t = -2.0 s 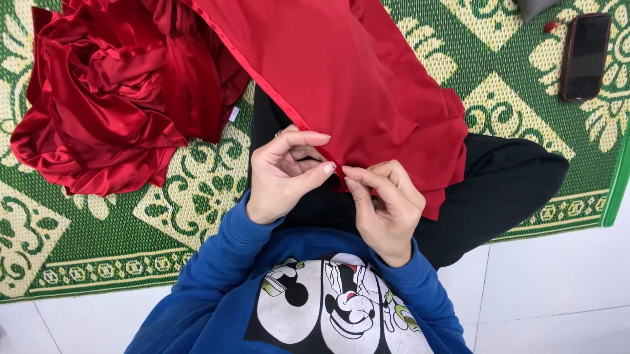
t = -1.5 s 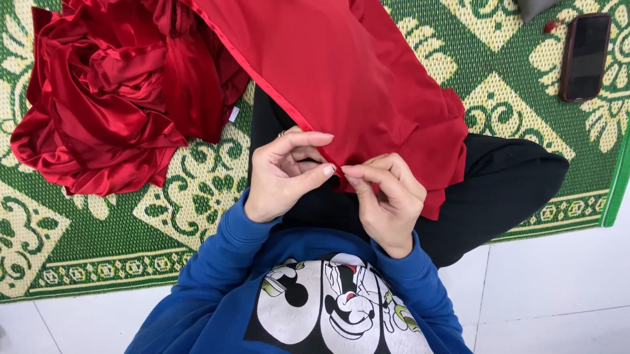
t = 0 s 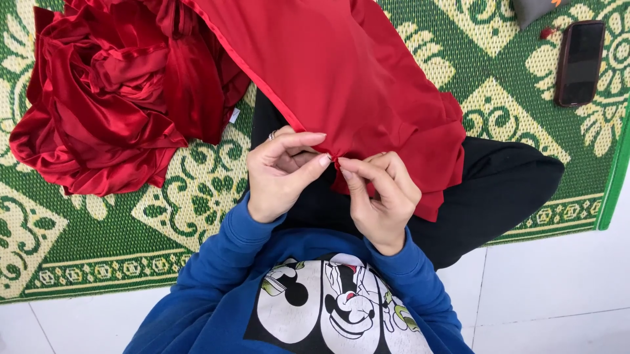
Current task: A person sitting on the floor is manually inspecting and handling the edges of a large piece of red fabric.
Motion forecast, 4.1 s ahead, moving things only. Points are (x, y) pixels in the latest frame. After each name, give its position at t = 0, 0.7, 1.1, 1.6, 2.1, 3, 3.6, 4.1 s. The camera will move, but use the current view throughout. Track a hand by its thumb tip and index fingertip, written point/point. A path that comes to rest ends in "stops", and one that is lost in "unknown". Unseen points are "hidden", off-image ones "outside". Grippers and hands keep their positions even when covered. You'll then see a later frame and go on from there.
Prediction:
large red fabric: (343, 84) (342, 83) (339, 82) (339, 82) (340, 82) (335, 79) (334, 75) (325, 65)
left hand: (328, 160)/(320, 136) (326, 158)/(318, 130) (322, 156)/(314, 129) (324, 157)/(314, 133) (327, 160)/(320, 131) (323, 145)/(321, 135) (318, 133)/(315, 122) (326, 136)/(322, 119)
right hand: (346, 161)/(343, 160) (342, 158)/(343, 158) (345, 160)/(343, 161) (340, 159)/(338, 160) (336, 152)/(336, 158) (332, 141)/(330, 148) (329, 144)/(330, 146) (327, 136)/(328, 146)

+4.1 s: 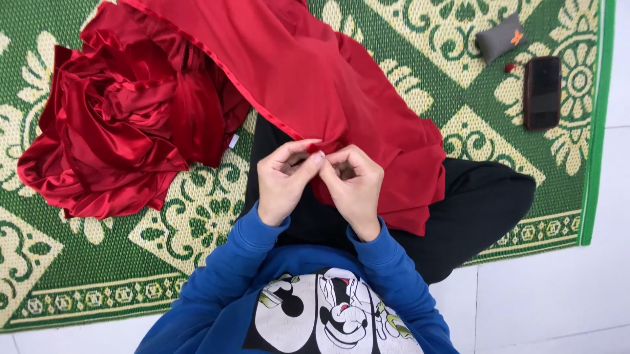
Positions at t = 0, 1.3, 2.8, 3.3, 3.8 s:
large red fabric: (320, 96) (317, 76) (327, 84) (325, 85) (317, 75)
left hand: (321, 156)/(318, 142) (358, 186)/(362, 170) (327, 171)/(324, 162) (333, 157)/(345, 150) (314, 98)/(329, 87)
right hand: (322, 156)/(324, 164) (480, 66)/(488, 70) unknown

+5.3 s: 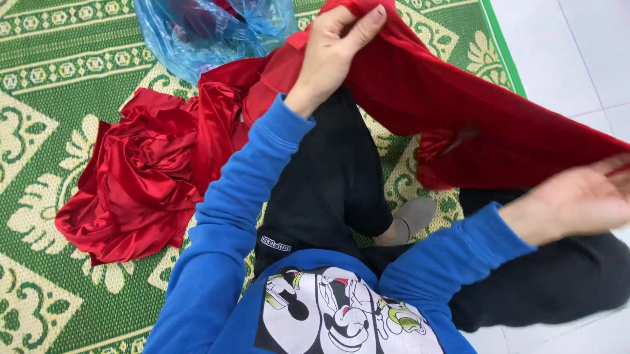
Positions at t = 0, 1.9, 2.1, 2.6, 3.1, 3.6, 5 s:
large red fabric: (433, 103) (439, 86) (453, 111) (296, 144) (281, 164) (296, 156) (300, 165)
left hand: (375, 18)/(384, 18) outside (222, 9)/(234, 5) (233, 147)/(230, 148) (209, 132)/(198, 120) (286, 205)/(288, 185) (308, 230)/(302, 211)

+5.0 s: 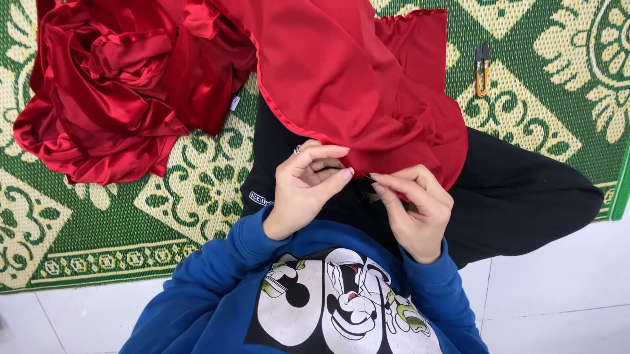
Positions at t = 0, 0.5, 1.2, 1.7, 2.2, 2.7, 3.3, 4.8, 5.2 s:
left hand: (349, 173)/(345, 149) (357, 188)/(355, 164) (356, 189)/(353, 164) (356, 192)/(356, 158) (355, 194)/(356, 162) (347, 184)/(347, 154) (350, 186)/(348, 153) (349, 191)/(351, 155) (344, 182)/(343, 154)
right hand: (375, 182)/(377, 177) (378, 195)/(374, 187) (371, 198)/(368, 192) (367, 198)/(368, 197) (368, 193)/(370, 195) (369, 190)/(367, 187) (372, 193)/(363, 187) (361, 194)/(363, 196) (365, 188)/(362, 190)

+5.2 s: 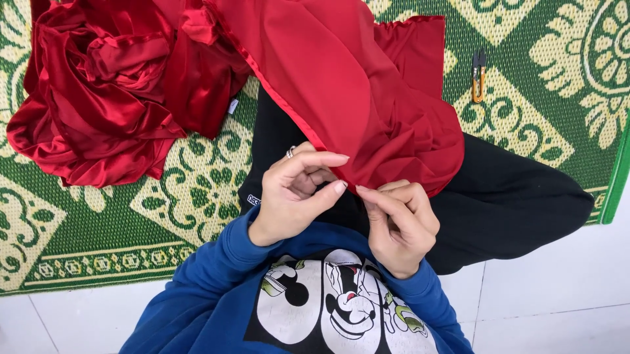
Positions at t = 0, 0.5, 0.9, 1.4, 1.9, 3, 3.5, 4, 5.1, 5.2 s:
left hand: (345, 184)/(344, 157) (344, 186)/(341, 159) (344, 189)/(343, 154) (340, 187)/(339, 157) (340, 184)/(337, 153) (336, 182)/(335, 151) (333, 182)/(330, 149) (336, 182)/(332, 153) (332, 176)/(328, 150) (333, 176)/(327, 152)
right hand: (365, 190)/(362, 192) (356, 193)/(360, 193) (358, 190)/(358, 195) (355, 189)/(360, 191) (357, 185)/(363, 190) (355, 183)/(355, 190) (358, 185)/(356, 188) (350, 187)/(351, 188) (357, 185)/(357, 185) (356, 184)/(354, 185)

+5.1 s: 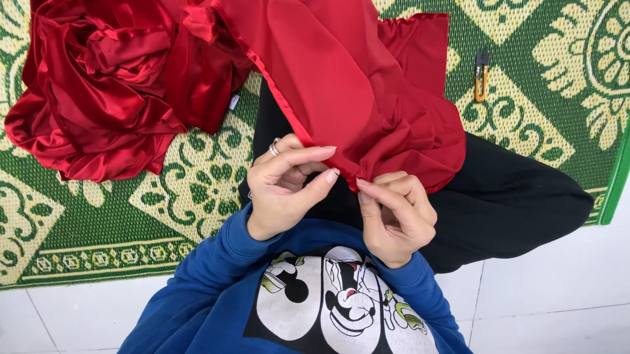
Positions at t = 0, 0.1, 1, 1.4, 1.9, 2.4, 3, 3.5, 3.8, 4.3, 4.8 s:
left hand: (336, 175)/(332, 148) (336, 174)/(331, 150) (335, 176)/(329, 144) (334, 176)/(328, 143) (344, 175)/(346, 148) (338, 157)/(341, 147) (341, 160)/(344, 149) (352, 162)/(354, 142) (352, 167)/(351, 131) (344, 156)/(351, 133) (349, 159)/(358, 142)
right hand: (360, 184)/(360, 184) (359, 183)/(357, 184) (356, 178)/(357, 182) (354, 173)/(354, 180) (347, 169)/(352, 177) (344, 166)/(356, 174) (349, 165)/(366, 177) (359, 145)/(364, 136) (417, 117)/(419, 124) (394, 124)/(396, 116) (367, 130)/(368, 132)

